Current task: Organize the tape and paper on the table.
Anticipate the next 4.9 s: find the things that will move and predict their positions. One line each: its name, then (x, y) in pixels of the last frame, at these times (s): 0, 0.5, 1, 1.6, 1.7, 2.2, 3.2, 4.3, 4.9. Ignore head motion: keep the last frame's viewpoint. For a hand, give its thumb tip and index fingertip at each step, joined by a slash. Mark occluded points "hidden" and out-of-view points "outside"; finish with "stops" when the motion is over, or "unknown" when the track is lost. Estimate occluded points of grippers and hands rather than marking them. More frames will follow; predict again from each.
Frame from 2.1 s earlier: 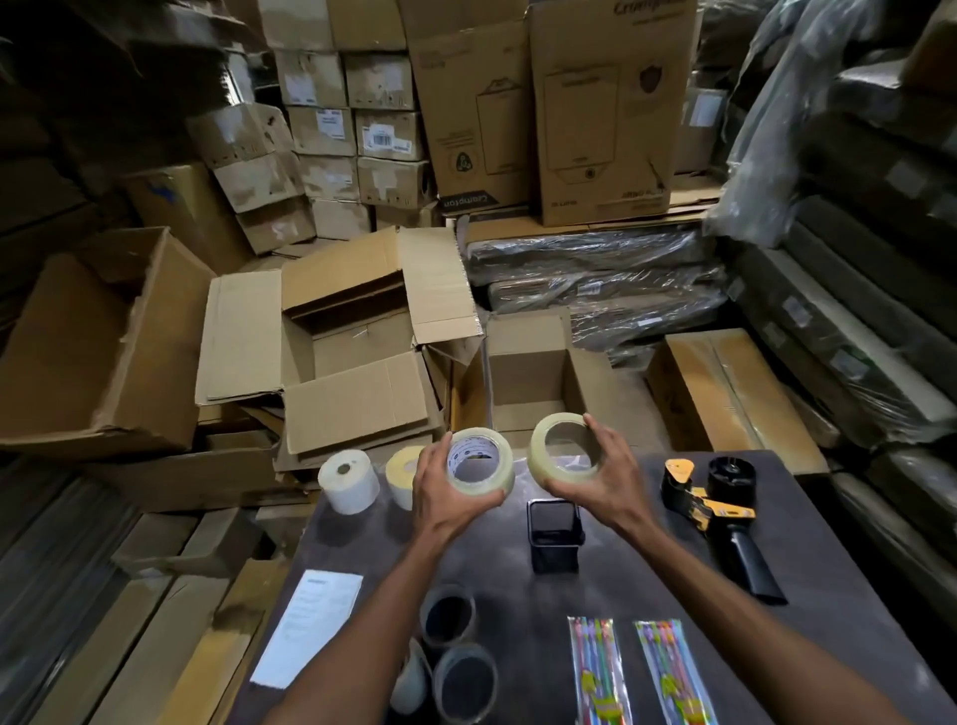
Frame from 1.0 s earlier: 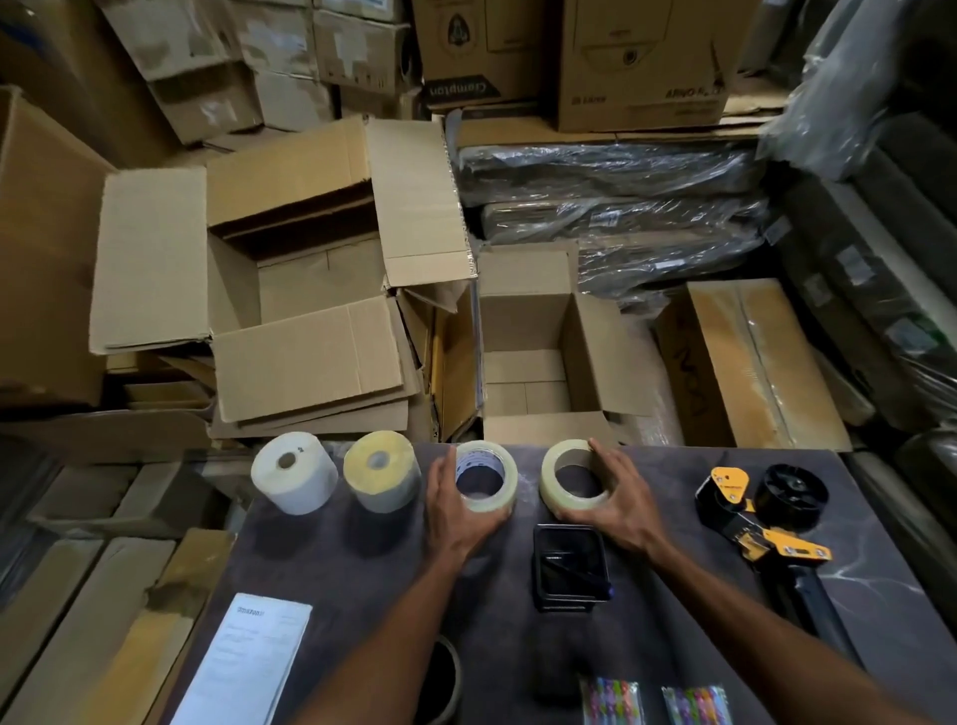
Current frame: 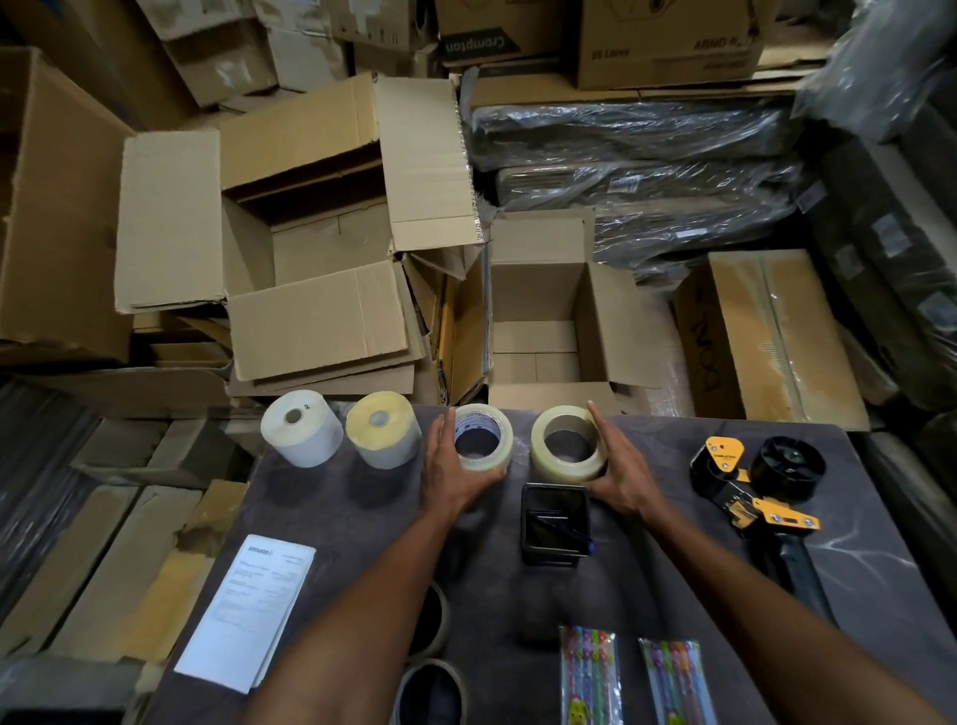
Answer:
left hand: (507, 470)/(449, 409) (467, 501)/(426, 433) (445, 540)/(449, 503) outside outside outside outside outside outside
right hand: (563, 487)/(595, 404) (619, 496)/(622, 445) (647, 565)/(646, 512) outside/(588, 702) outside outside outside outside outside

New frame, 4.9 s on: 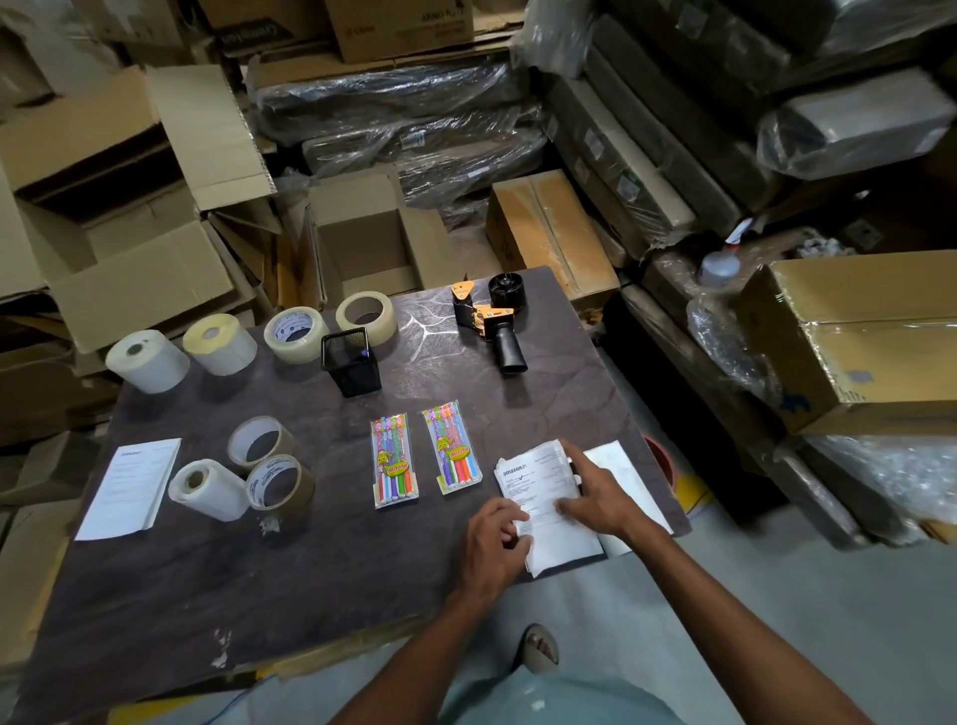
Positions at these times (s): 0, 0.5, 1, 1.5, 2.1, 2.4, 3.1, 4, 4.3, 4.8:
thick stack of printed papers: (549, 507) (569, 484) (609, 497) (598, 495) (605, 493) (566, 455) (546, 438) (521, 439) (470, 454) (303, 517)
left hand: (527, 542)/(530, 526) (554, 508)/(530, 454) (597, 527)/(580, 479) (597, 528)/(597, 505) (592, 515)/(584, 458) (549, 484)/(570, 440) (519, 464)/(538, 454) (488, 468)/(496, 439) (421, 495)/(426, 466) (212, 597)/(206, 564)
right hand: (561, 505)/(558, 443) (594, 488)/(589, 455) (636, 500)/(634, 482) (606, 494)/(644, 472) (624, 482)/(614, 457) (592, 455)/(596, 414) (580, 464)/(564, 454) (553, 466)/(543, 447) (487, 489)/(475, 469) (291, 567)/(274, 548)

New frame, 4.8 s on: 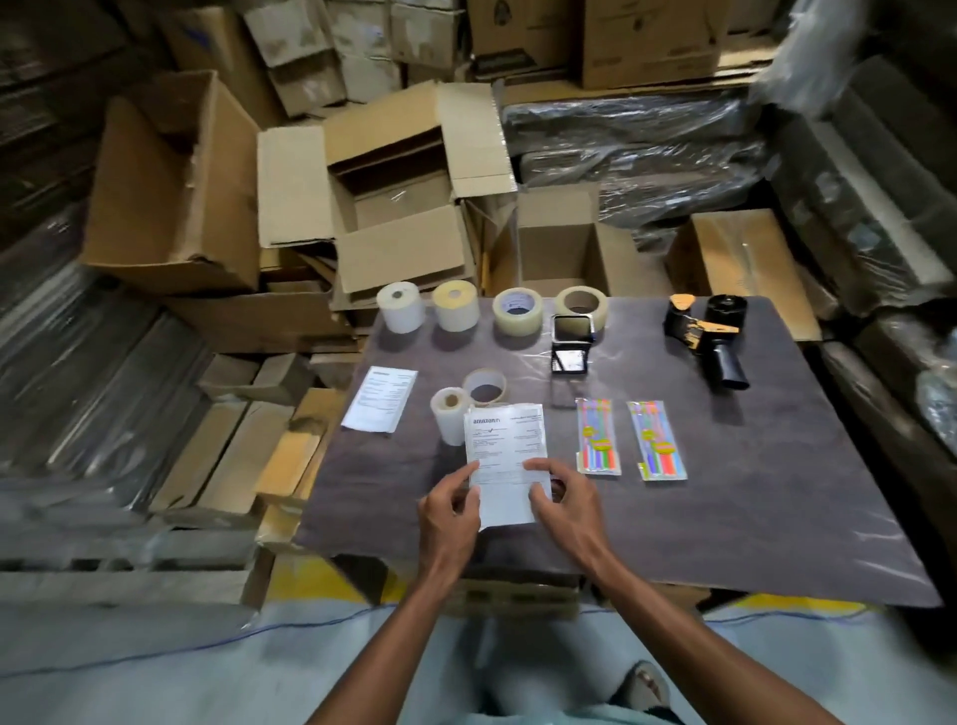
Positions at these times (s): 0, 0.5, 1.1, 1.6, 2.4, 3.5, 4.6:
thick stack of printed papers: (507, 463) (414, 460) (374, 409) (384, 396) stops
left hand: (474, 491)/(472, 465) (372, 483)/(374, 461) (334, 420)/(350, 401) (348, 407)/(360, 387) (346, 408)/(355, 371) (345, 413)/(347, 385) (345, 424)/(348, 401)
right hand: (538, 489)/(527, 469) (431, 480)/(424, 461) (379, 421)/(376, 408) (385, 406)/(385, 394) (387, 383)/(398, 371) (377, 396)/(398, 375) (375, 425)/(395, 413)

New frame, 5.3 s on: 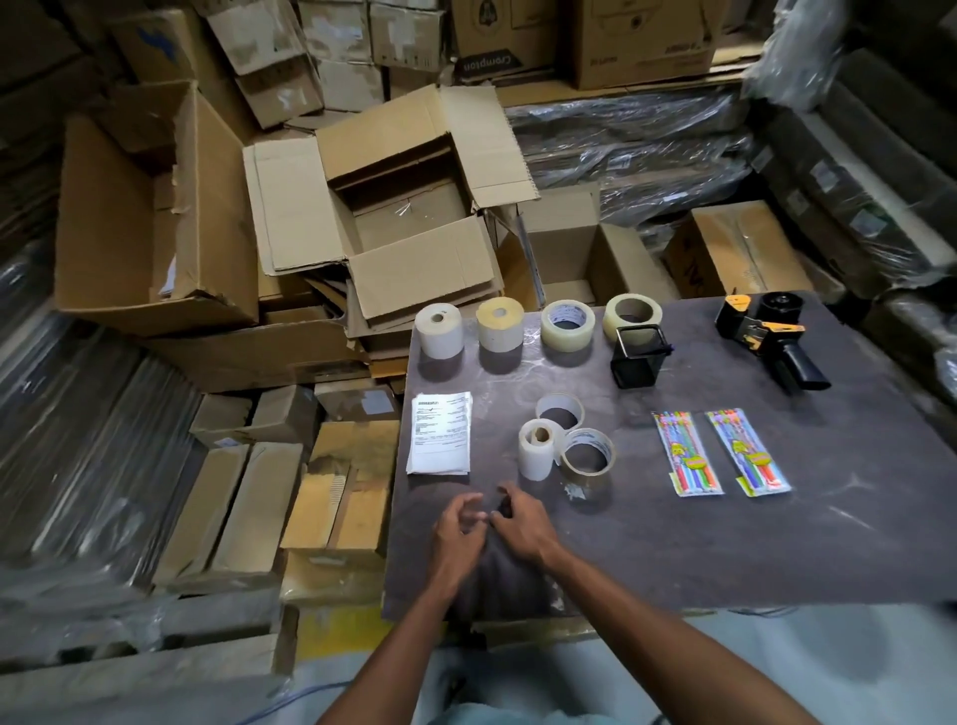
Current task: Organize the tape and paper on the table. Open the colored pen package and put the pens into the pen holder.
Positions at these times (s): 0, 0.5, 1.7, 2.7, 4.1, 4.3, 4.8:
colored pen package: (686, 453) (686, 453) (681, 445) (711, 453) (720, 474) stops
left hand: (480, 528)/(484, 501) (589, 568)/(597, 541) (666, 481)/(659, 450) (700, 442)/(698, 437) (726, 467)/(731, 446) (722, 470)/(727, 449) (718, 471)/(730, 451)
right hand: (496, 517)/(501, 496) (626, 550)/(618, 523) (677, 480)/(709, 448) (750, 456)/(732, 460) (763, 453)/(739, 427) (760, 452)/(739, 434) (763, 423)/(763, 425)

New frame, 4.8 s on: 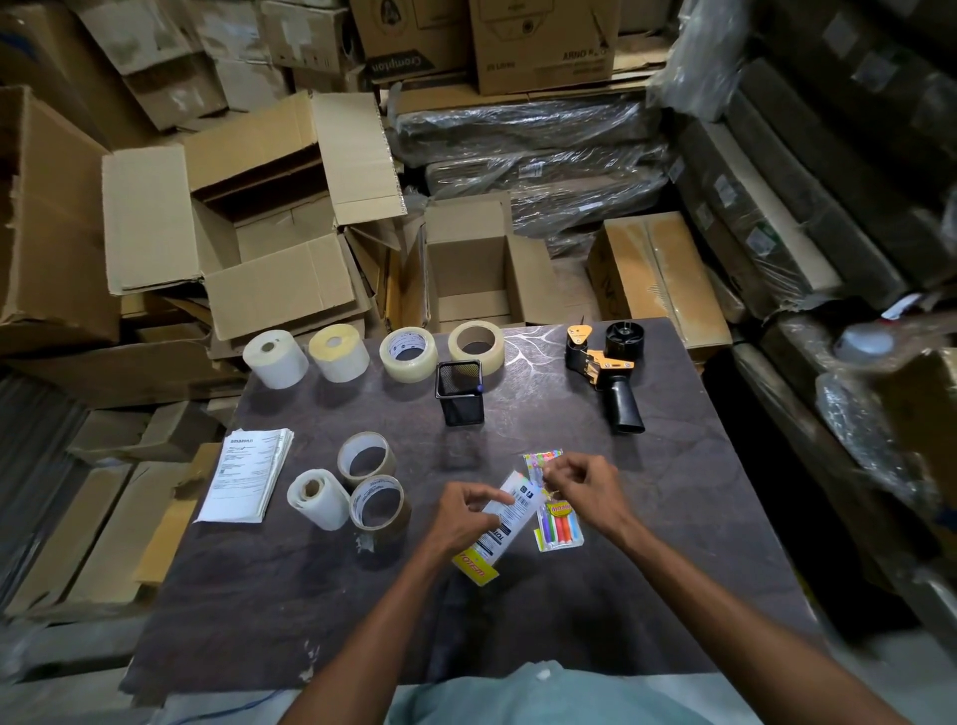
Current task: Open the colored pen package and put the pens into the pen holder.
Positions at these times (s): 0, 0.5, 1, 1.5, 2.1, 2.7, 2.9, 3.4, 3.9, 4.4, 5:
colored pen package: (498, 526) (500, 531) (485, 534) (476, 530) (489, 507) (471, 490) (464, 491) (453, 486) (454, 500) (463, 514) (446, 518)
bunch of colored pens: hidden hidden hidden hidden hidden (513, 500) (510, 502) (509, 501) (532, 482) (527, 456) (497, 458)
left hand: (491, 529)/(507, 508) (491, 529)/(518, 510) (485, 516)/(512, 502) (480, 516)/(500, 496) (468, 516)/(482, 473) (455, 507)/(500, 460) (439, 517)/(484, 467) (427, 527)/(471, 475) (449, 519)/(462, 460) (494, 516)/(469, 459) (509, 440)/(516, 438)
right hand: (548, 475)/(548, 479) (541, 478)/(542, 486) (513, 496)/(524, 518) (501, 504)/(500, 513) (509, 495)/(504, 501) (504, 479)/(496, 485) (494, 487)/(487, 487) (499, 501)/(494, 492) (546, 488)/(543, 482) (552, 474)/(546, 466) (519, 443)/(491, 462)

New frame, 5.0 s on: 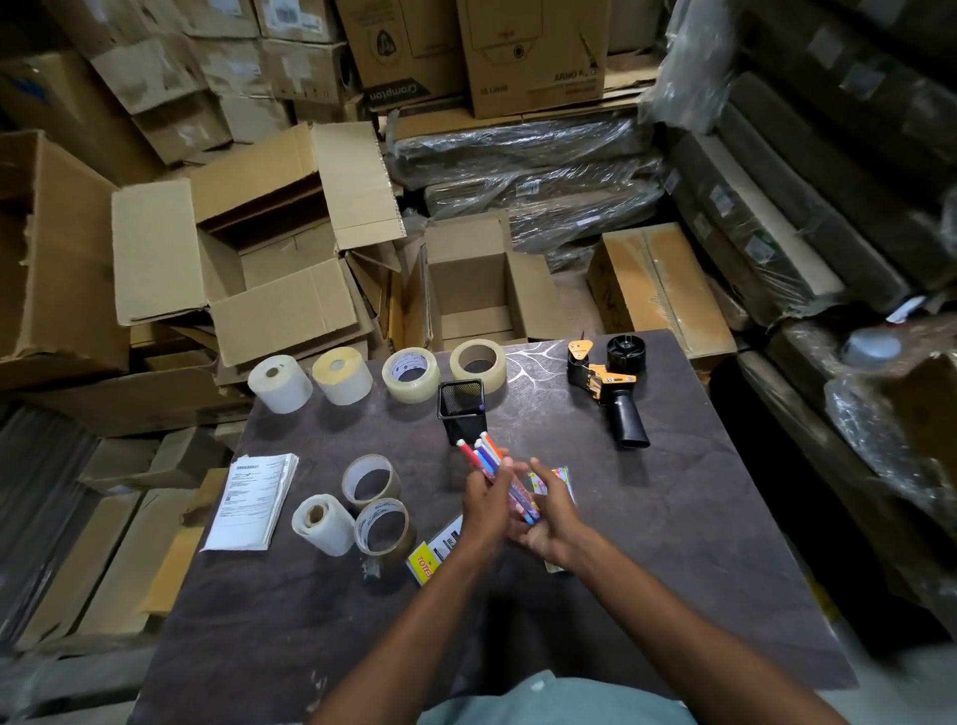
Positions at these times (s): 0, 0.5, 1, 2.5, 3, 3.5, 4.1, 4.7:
colored pen package: (555, 505) (555, 505) (555, 505) (555, 502) (556, 521) (532, 520) (530, 524) (512, 553)
bunch of colored pens: (501, 478) (509, 500) (434, 372) (466, 396) stops
left hand: (512, 460)/(519, 458) (521, 515)/(517, 500) (450, 378)/(455, 379) (517, 495)/(503, 464) (528, 537)/(525, 504) (530, 490)/(528, 481) (518, 520)/(525, 498) (509, 543)/(518, 518)
right hand: (522, 463)/(495, 482) (558, 454)/(524, 486) (563, 450)/(528, 478) (541, 519)/(566, 489) (544, 523)/(557, 506) (524, 496)/(519, 501) (533, 486)/(526, 462) (543, 536)/(522, 485)

